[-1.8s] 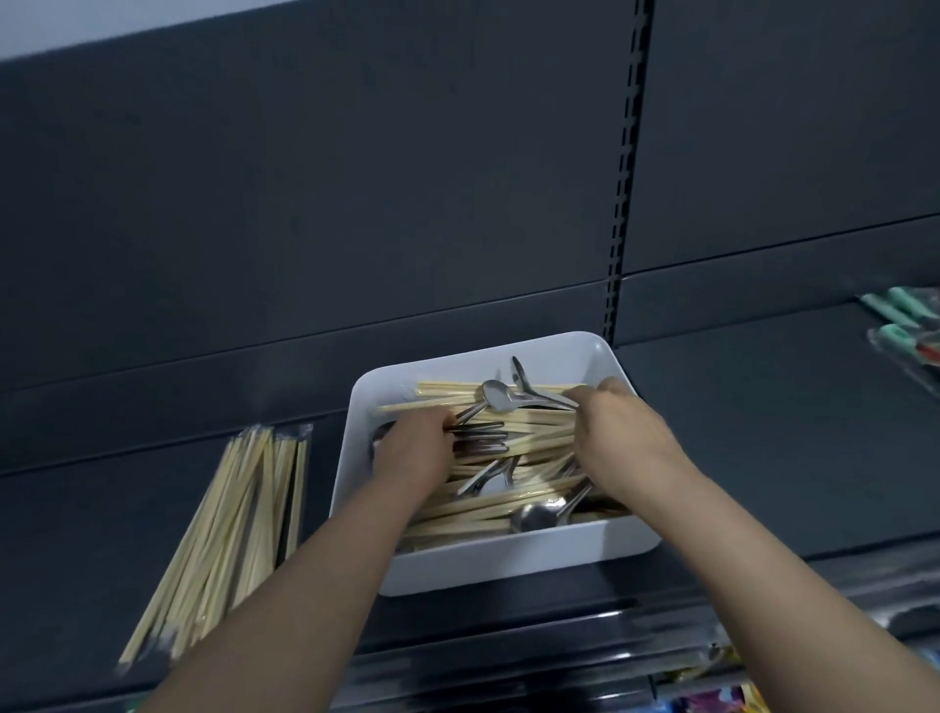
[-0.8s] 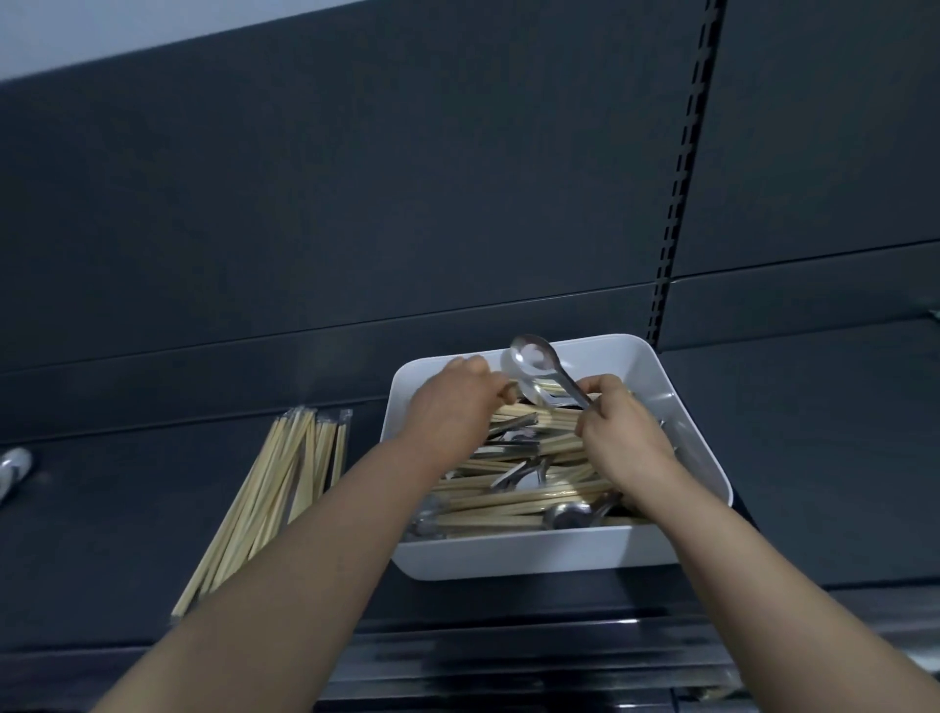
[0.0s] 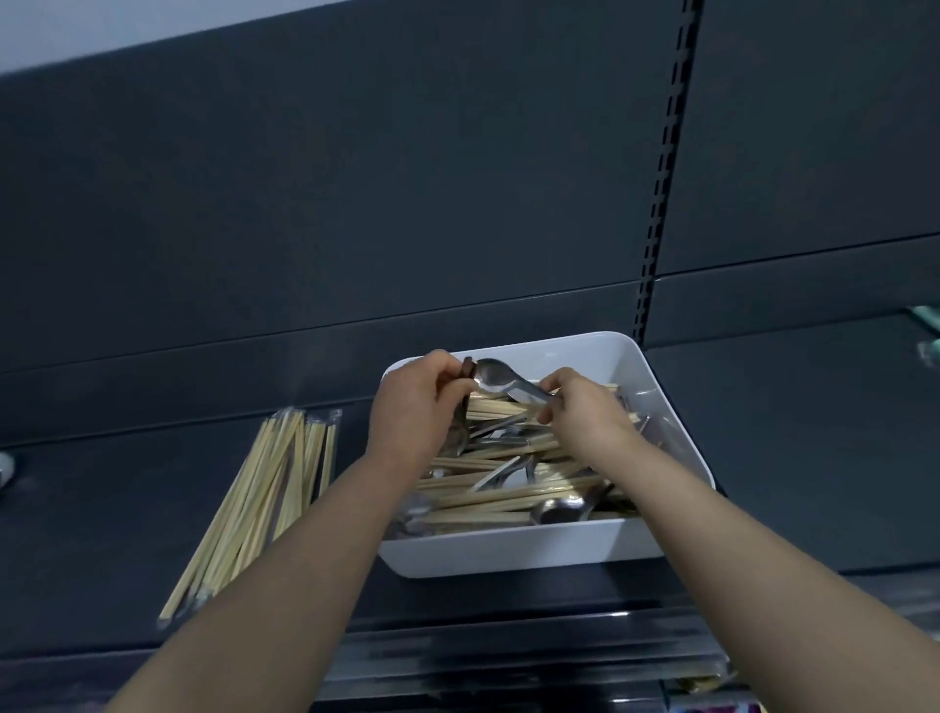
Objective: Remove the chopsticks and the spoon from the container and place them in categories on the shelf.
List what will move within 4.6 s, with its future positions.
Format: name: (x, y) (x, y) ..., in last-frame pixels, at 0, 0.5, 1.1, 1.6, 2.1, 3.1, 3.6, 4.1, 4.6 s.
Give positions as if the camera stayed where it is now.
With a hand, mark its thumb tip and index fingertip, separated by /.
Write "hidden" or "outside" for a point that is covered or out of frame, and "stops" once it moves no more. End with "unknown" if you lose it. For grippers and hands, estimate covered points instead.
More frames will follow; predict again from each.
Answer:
bunch of metal spoons: (461, 412) (442, 410) (448, 406) (379, 361) (185, 441) outside (11, 516) outside outside
pair of metal spoons: (523, 387) (494, 414) (518, 415) (473, 322) (251, 382) (60, 482) (45, 486) stops
left hand: (472, 380)/(464, 379) (423, 359)/(412, 374) (434, 352)/(426, 370) (334, 318)/(337, 333) (80, 430)/(85, 439) outside outside (39, 512)/(62, 497) (339, 489)/(361, 477)
right hand: (556, 401)/(542, 385) (528, 420)/(512, 413) (558, 433)/(539, 416) (527, 302)/(523, 302) (259, 392)/(257, 393) (33, 517)/(38, 508) outside (69, 531)/(85, 518) (418, 564)/(416, 529)

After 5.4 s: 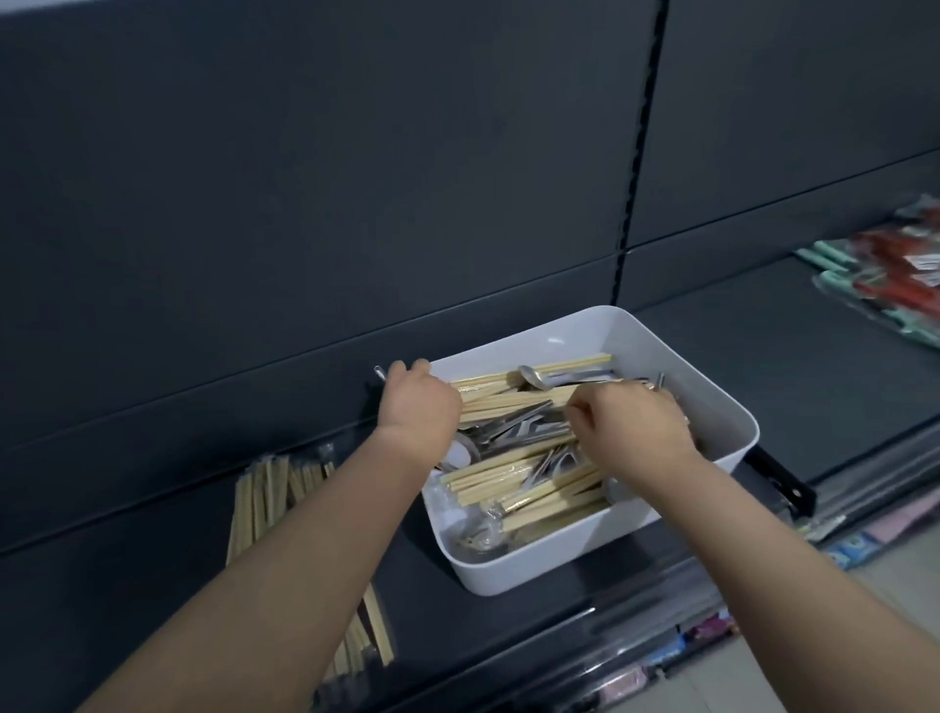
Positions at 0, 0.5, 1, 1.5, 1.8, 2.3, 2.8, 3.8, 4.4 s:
metal spoon: (433, 429) (487, 368) (447, 342) (41, 610) outside outside outside stops
metal spoon: (555, 379) (547, 380) (508, 315) (134, 502) outside outside stops
left hand: (420, 410)/(434, 417) (443, 375)/(454, 370) (432, 366)/(442, 353) (28, 657)/(38, 633) outside outside (134, 557)/(165, 538) (586, 451)/(587, 462) (498, 406)/(508, 418)
right hand: (579, 400)/(583, 422) (585, 372)/(564, 364) (516, 327)/(539, 340) (139, 538)/(119, 524) outside outside (218, 546)/(217, 531) (688, 421)/(650, 405) (608, 458)/(603, 435)

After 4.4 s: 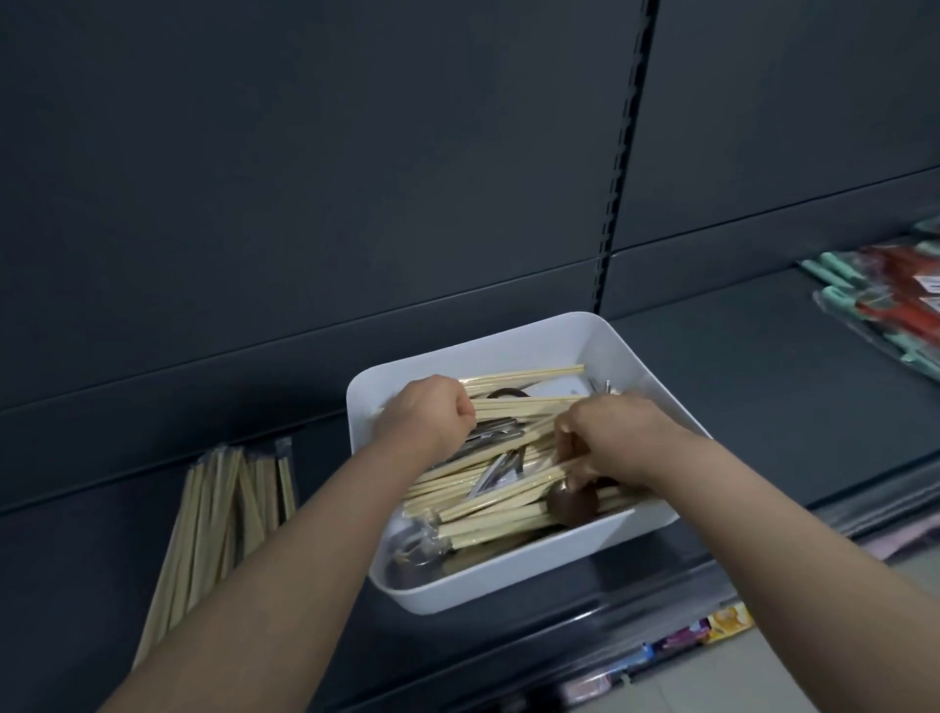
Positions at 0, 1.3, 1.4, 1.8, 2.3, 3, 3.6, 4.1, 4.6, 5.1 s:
metal spoon: hidden (458, 410) (483, 427) (488, 432) (449, 374) (464, 387) (384, 392) outside outside outside
pair of metal spoons: hidden (562, 378) (551, 365) (534, 368) (547, 360) (576, 455) (523, 450) (16, 670) outside outside
left hand: (457, 413)/(466, 427) (408, 391)/(408, 390) (451, 431)/(453, 424) (500, 441)/(480, 443) (433, 406)/(438, 422) (437, 413)/(447, 432) (359, 437)/(381, 448) outside outside outside
right hand: (565, 478)/(563, 452) (559, 384)/(560, 390) (557, 373)/(548, 384) (555, 382)/(530, 370) (555, 374)/(538, 374) (612, 473)/(579, 446) (518, 423)/(529, 405) (155, 622)/(111, 650) outside outside

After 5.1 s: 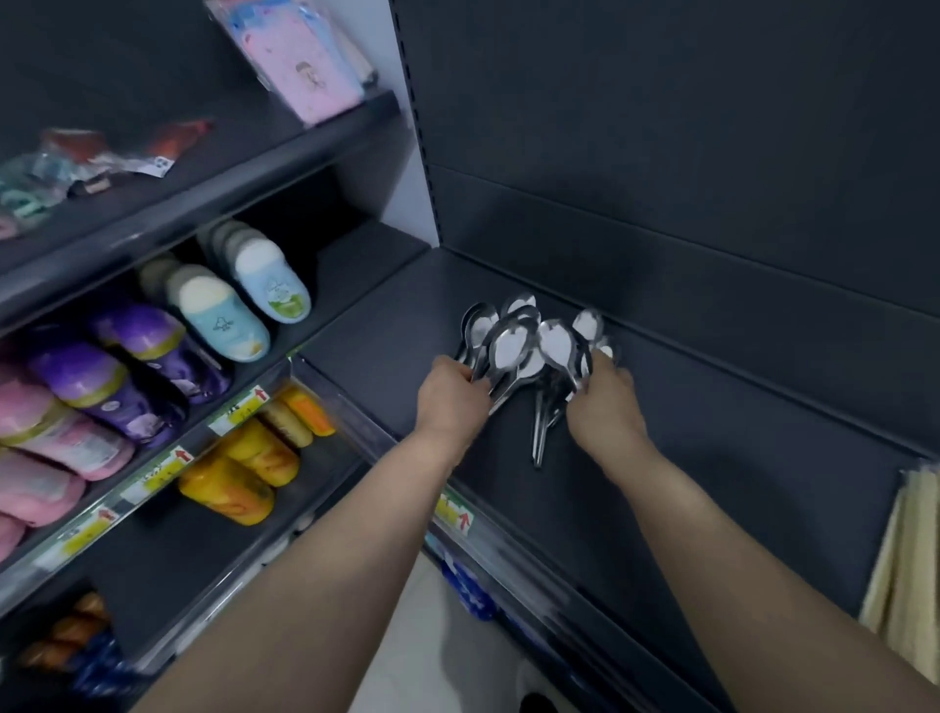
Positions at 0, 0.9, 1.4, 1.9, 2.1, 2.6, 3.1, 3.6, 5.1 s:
pair of metal spoons: (566, 357) (537, 387) hidden hidden hidden hidden hidden hidden hidden
left hand: (479, 382)/(471, 385) (724, 498)/(737, 511) outside outside outside outside outside outside outside
right hand: (588, 389)/(586, 345) (846, 612)/(815, 579) unknown

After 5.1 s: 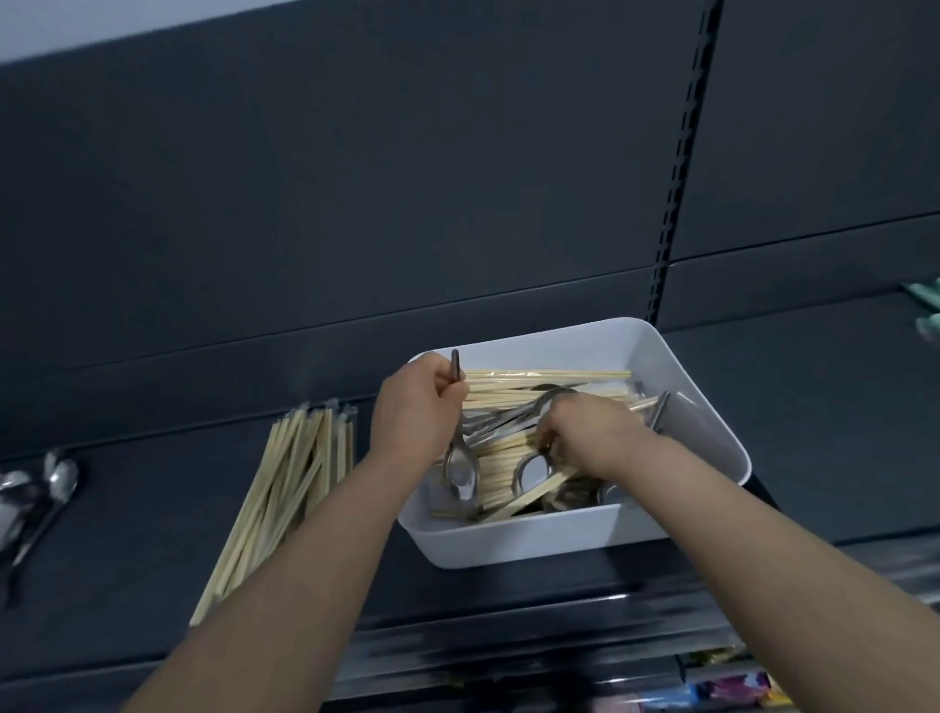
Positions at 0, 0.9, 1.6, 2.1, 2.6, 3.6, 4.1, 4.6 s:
metal spoon: (458, 434) (149, 439) outside outside hidden hidden hidden hidden
metal spoon: (539, 463) (221, 413) outside outside hidden hidden hidden hidden
metal spoon: hidden hidden hidden hidden hidden (545, 413) (537, 393) (511, 376)
metal spoon: hidden hidden hidden hidden hidden (596, 424) (605, 382) (598, 459)
left hand: (462, 379)/(460, 382) (115, 466)/(124, 461) outside (44, 509)/(72, 497) (386, 409)/(412, 404) (512, 433)/(504, 430) (490, 392)/(485, 395) (465, 393)/(464, 397)
right hand: (561, 441)/(531, 438) (248, 434)/(230, 443) outside (89, 498)/(93, 500) (427, 403)/(414, 401) (618, 403)/(608, 399) (613, 399)/(621, 393) (627, 448)/(609, 439)

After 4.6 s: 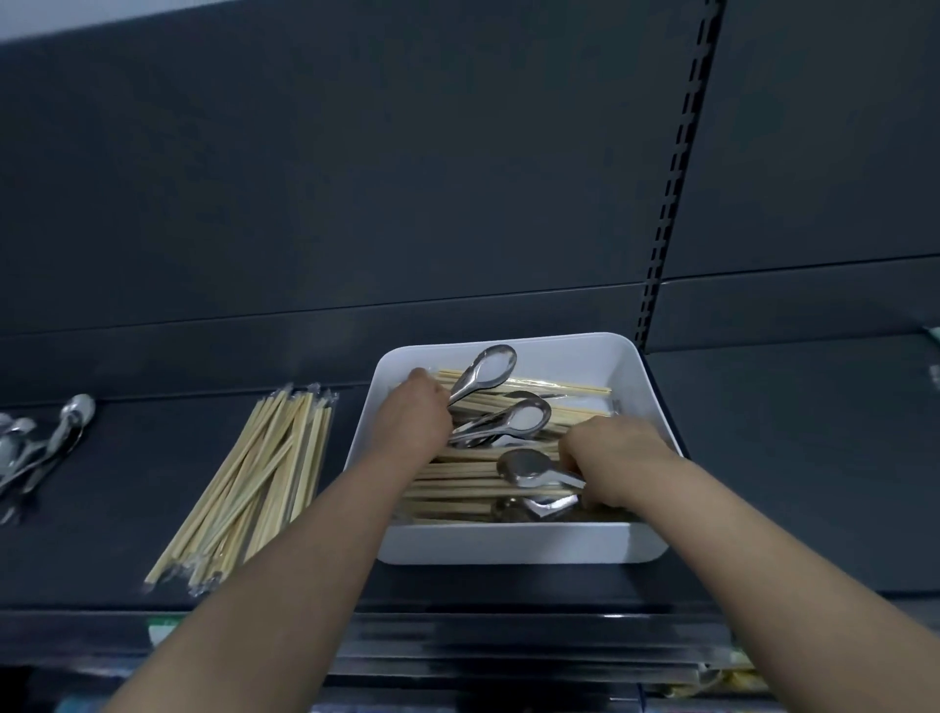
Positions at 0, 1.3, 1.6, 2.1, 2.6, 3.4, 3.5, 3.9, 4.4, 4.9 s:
metal spoon: (473, 381) (146, 386) outside outside outside hidden hidden hidden hidden hidden
metal spoon: (555, 475) (248, 426) (74, 450) outside hidden hidden hidden hidden hidden hidden
metal spoon: hidden hidden hidden hidden hidden (520, 512) (520, 512) (529, 498) (553, 399) (521, 387)
metal spoon: (499, 426) (499, 426) (499, 426) (499, 426) (499, 426) (499, 426) (499, 426) (499, 426) (503, 424) (445, 348)
left hand: (432, 392)/(433, 396) (155, 414)/(174, 423) outside/(7, 471) outside (57, 443)/(74, 433) (420, 438)/(441, 440) (439, 441)/(453, 452) (502, 480)/(500, 489) (482, 438)/(475, 430) (418, 378)/(425, 388)
right hand: (585, 467)/(571, 455) (235, 449)/(259, 454) (60, 467)/(73, 473) outside/(5, 479) (99, 448)/(112, 444) (556, 473)/(538, 458) (587, 468)/(561, 455) (560, 476)/(558, 467) (565, 410)/(568, 414) (537, 401)/(533, 393)

